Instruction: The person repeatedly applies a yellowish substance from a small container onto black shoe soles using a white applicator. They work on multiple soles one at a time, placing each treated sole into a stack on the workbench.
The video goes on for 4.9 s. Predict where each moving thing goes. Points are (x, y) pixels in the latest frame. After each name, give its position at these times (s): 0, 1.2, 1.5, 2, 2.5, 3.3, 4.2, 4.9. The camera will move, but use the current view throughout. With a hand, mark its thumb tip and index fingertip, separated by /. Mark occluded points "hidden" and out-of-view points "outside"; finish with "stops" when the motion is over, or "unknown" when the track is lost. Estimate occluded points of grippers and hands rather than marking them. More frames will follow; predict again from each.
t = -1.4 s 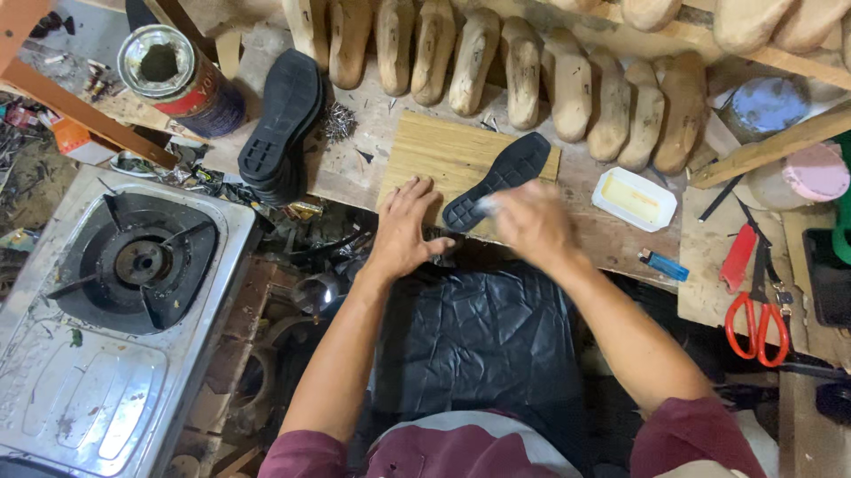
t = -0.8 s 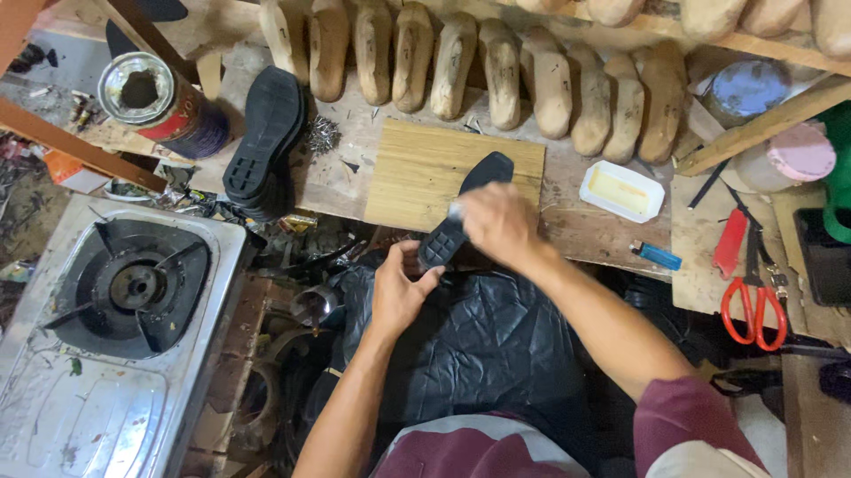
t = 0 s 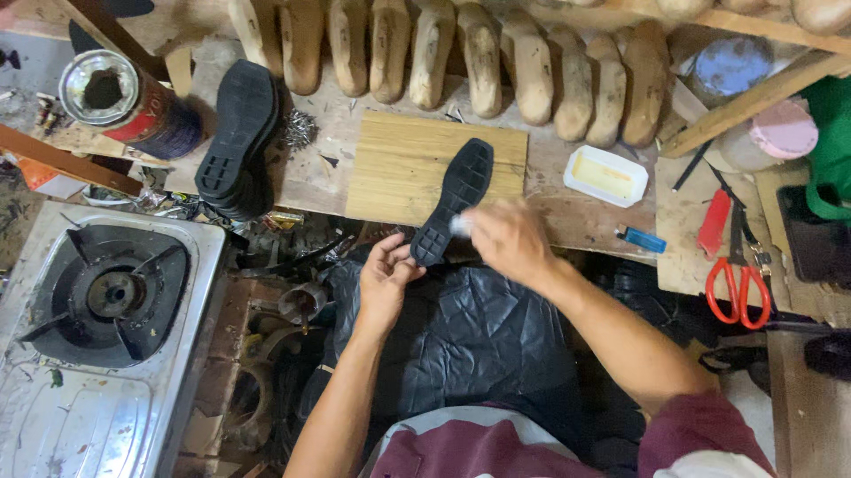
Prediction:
small white applicator pad: (460, 224) (448, 257) (509, 266) (584, 328) (610, 442) hidden (599, 349) (625, 177)
black shoe sole: (452, 202) (456, 211) (461, 225) (535, 300) (588, 428) (608, 397) hidden hidden
black shoe sole: (235, 129) (235, 129) (235, 129) hidden hidden hidden (224, 123) (277, 135)
left hand: (409, 259)/(403, 237) (421, 279)/(411, 253) (440, 296)/(424, 264) (499, 379)/(499, 337) (496, 370)/(508, 346) (483, 372)/(495, 352) (246, 180)/(217, 166) (273, 166)/(256, 163)
right hand: (471, 229)/(466, 222) (458, 251)/(454, 241) (524, 270)/(528, 252) (540, 376)/(586, 334) (590, 445)/(622, 433) (619, 409)/(615, 402) (599, 352)/(619, 339) (620, 176)/(635, 167)

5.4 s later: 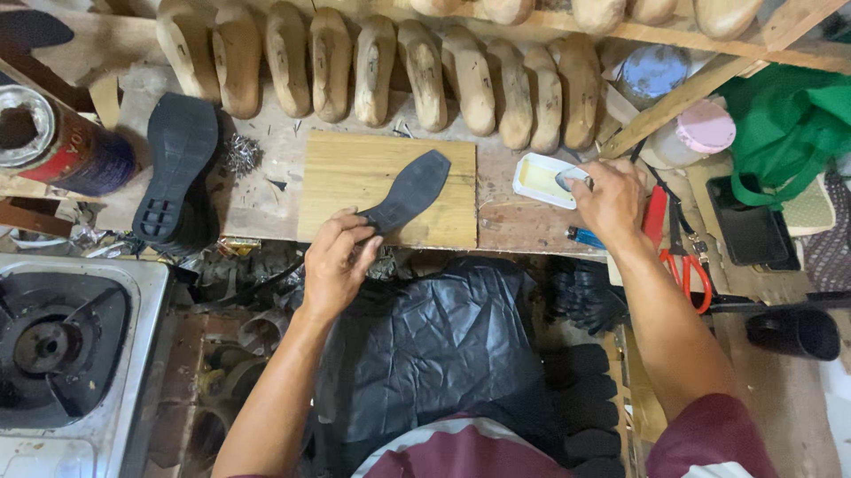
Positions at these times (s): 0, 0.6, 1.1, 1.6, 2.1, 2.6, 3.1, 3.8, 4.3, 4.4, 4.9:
small white applicator pad: (570, 178) (546, 165) (455, 149) (438, 154) (446, 175) (437, 170) (381, 226) (425, 204) (443, 153) (468, 127) (458, 133)
black shoe sole: (399, 199) (401, 204) (410, 202) (408, 207) (415, 197) (423, 193) (433, 180) (425, 188) (424, 192) (424, 189) (419, 197)
left hand: (379, 240)/(369, 230) (369, 262)/(348, 223) (380, 265)/(361, 226) (383, 263)/(364, 226) (386, 256)/(366, 221) (378, 246)/(371, 211) (373, 246)/(366, 204) (376, 238)/(363, 204) (403, 250)/(376, 218) (401, 250)/(376, 219) (394, 259)/(368, 227)
right hand: (569, 183)/(578, 170) (543, 172)/(553, 160) (451, 152)/(454, 145) (435, 161)/(441, 149) (445, 182)/(447, 171) (443, 173)/(441, 164) (390, 231)/(382, 223) (434, 211)/(425, 206) (446, 154)/(438, 148) (461, 126)/(455, 117) (460, 125)/(454, 114)

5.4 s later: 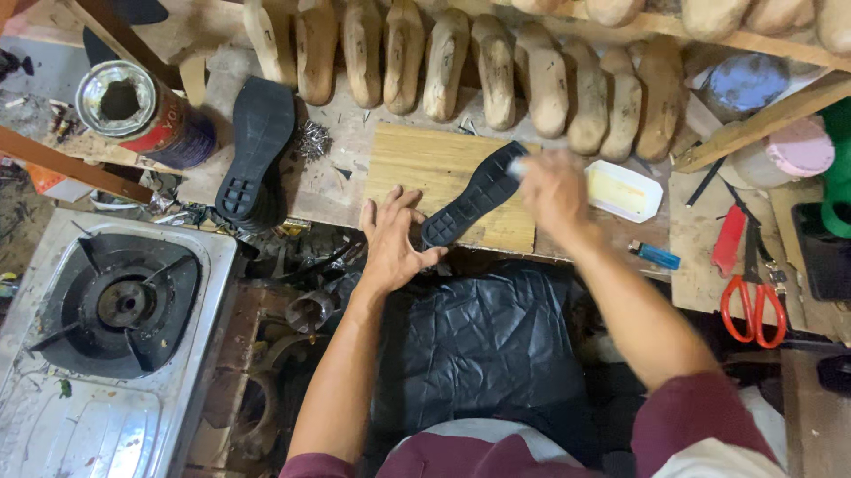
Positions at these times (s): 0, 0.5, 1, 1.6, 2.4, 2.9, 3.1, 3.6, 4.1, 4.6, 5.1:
small white applicator pad: (517, 167) (521, 262) (531, 245) (623, 402) hidden hidden hidden (613, 348) (615, 286) (562, 185) (502, 165)
black shoe sole: (475, 197) (486, 214) (491, 228) (585, 373) (623, 464) hidden hidden hidden hidden hidden hidden
black shoe sole: (254, 149) (254, 149) (254, 149) (254, 149) (254, 149) (254, 149) (254, 149) (252, 139) (414, 155) (483, 201) (473, 210)
left hand: (443, 255)/(421, 222) (468, 276)/(452, 245) (480, 297)/(471, 265) (506, 355)/(509, 313) (478, 347)/(485, 322) (478, 333)/(482, 308) (399, 252)/(398, 227) (248, 197)/(224, 168) (399, 200)/(390, 187) (447, 256)/(435, 210) (446, 260)/(436, 216)
right hand: (525, 165)/(520, 157) (536, 263)/(538, 248) (513, 295)/(535, 252) (590, 448)/(634, 418) (625, 447)/(645, 447) (561, 417)/(564, 415) (564, 409)/(567, 408) (611, 354)/(626, 341) (617, 292)/(620, 282) (552, 188)/(560, 179) (495, 173)/(499, 166)

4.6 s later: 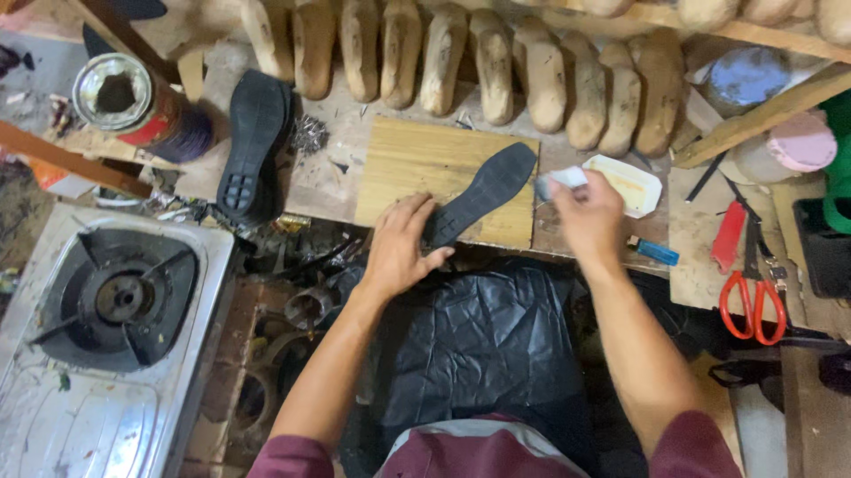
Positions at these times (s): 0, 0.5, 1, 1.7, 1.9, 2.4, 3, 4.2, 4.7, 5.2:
small white applicator pad: (561, 181) (500, 161) (522, 181) (509, 164) (481, 187) (446, 222) (491, 206) (494, 164) (493, 216) (519, 264)
black shoe sole: (480, 197) (470, 205) (477, 198) (487, 187) (489, 185) (488, 184) (489, 185) (476, 212) (477, 213) (498, 231)
left hand: (445, 252)/(432, 206) (444, 256)/(434, 212) (445, 258)/(433, 213) (444, 245)/(437, 203) (444, 243)/(431, 191) (429, 240)/(423, 184) (435, 229)/(421, 180) (437, 258)/(427, 234) (434, 264)/(430, 240) (475, 299)/(462, 255)
right hand: (551, 184)/(559, 175) (494, 169)/(497, 162) (527, 188)/(528, 179) (504, 175)/(506, 166) (478, 195)/(479, 188) (461, 232)/(450, 222) (496, 214)/(488, 202) (502, 158)/(498, 151) (506, 224)/(498, 214) (532, 276)/(533, 258)

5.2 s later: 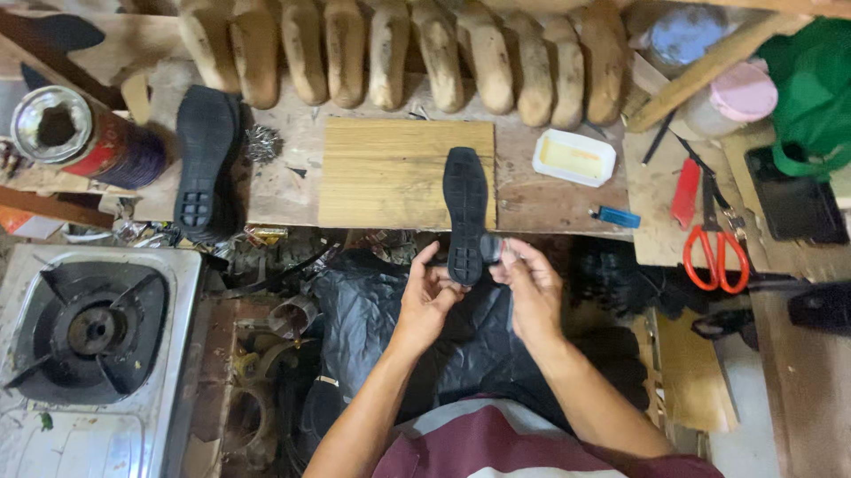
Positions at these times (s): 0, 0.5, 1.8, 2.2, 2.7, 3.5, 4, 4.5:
small white applicator pad: (495, 247) (511, 234) (643, 447) (633, 452) (628, 382) (618, 237) (590, 155) (590, 157)
black shoe sole: (465, 216) (469, 224) (624, 442) (626, 456) hidden hidden hidden hidden
black shoe sole: (203, 159) (203, 159) hidden hidden hidden (195, 157) (196, 163) (408, 159)
left hand: (455, 287)/(437, 245) (458, 297)/(445, 259) (471, 339)/(477, 316) (459, 335)/(462, 315) (467, 328)/(469, 312) (202, 224)/(172, 208) (182, 220)/(155, 205) (388, 210)/(368, 187)
right hand: (507, 257)/(507, 240) (500, 283)/(523, 234) (646, 443)/(659, 433) (660, 437)/(671, 435) (586, 410)/(592, 405) (618, 246)/(625, 239) (591, 156)/(590, 148) (592, 159)/(590, 155)

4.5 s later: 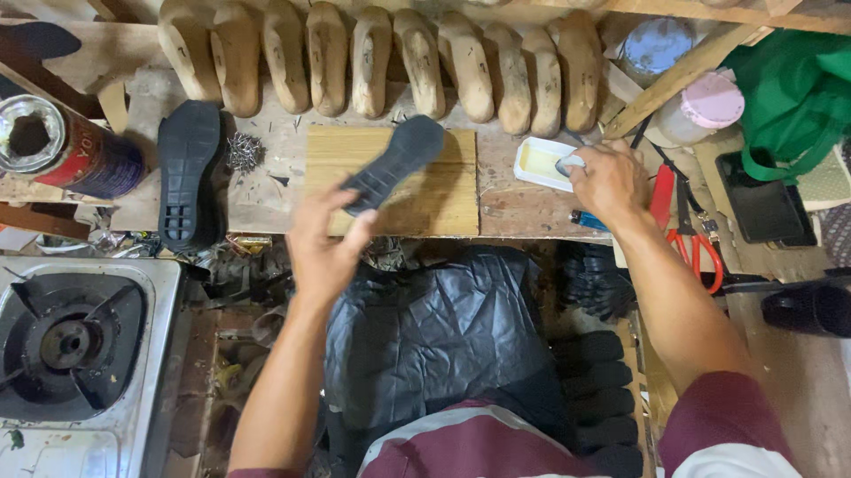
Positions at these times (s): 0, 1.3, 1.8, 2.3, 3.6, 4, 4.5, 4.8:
small white applicator pad: (570, 163) (428, 140) (442, 130) (448, 152) (403, 220) (423, 191) (409, 210) (443, 128)
black shoe sole: (390, 166) (410, 192) (414, 192) (419, 179) (424, 171) (423, 173) (414, 198) (419, 202)
left hand: (371, 217)/(351, 194) (395, 248)/(376, 210) (395, 246)/(377, 209) (400, 237)/(380, 200) (377, 227)/(356, 183) (381, 233)/(358, 184) (394, 262)/(365, 222) (385, 265)/(352, 230)
right hand: (572, 166)/(571, 161) (434, 139)/(434, 132) (444, 142)/(438, 136) (449, 159)/(446, 151) (433, 218)/(410, 218) (429, 197)/(423, 194) (416, 210)/(408, 204) (441, 128)/(440, 119)

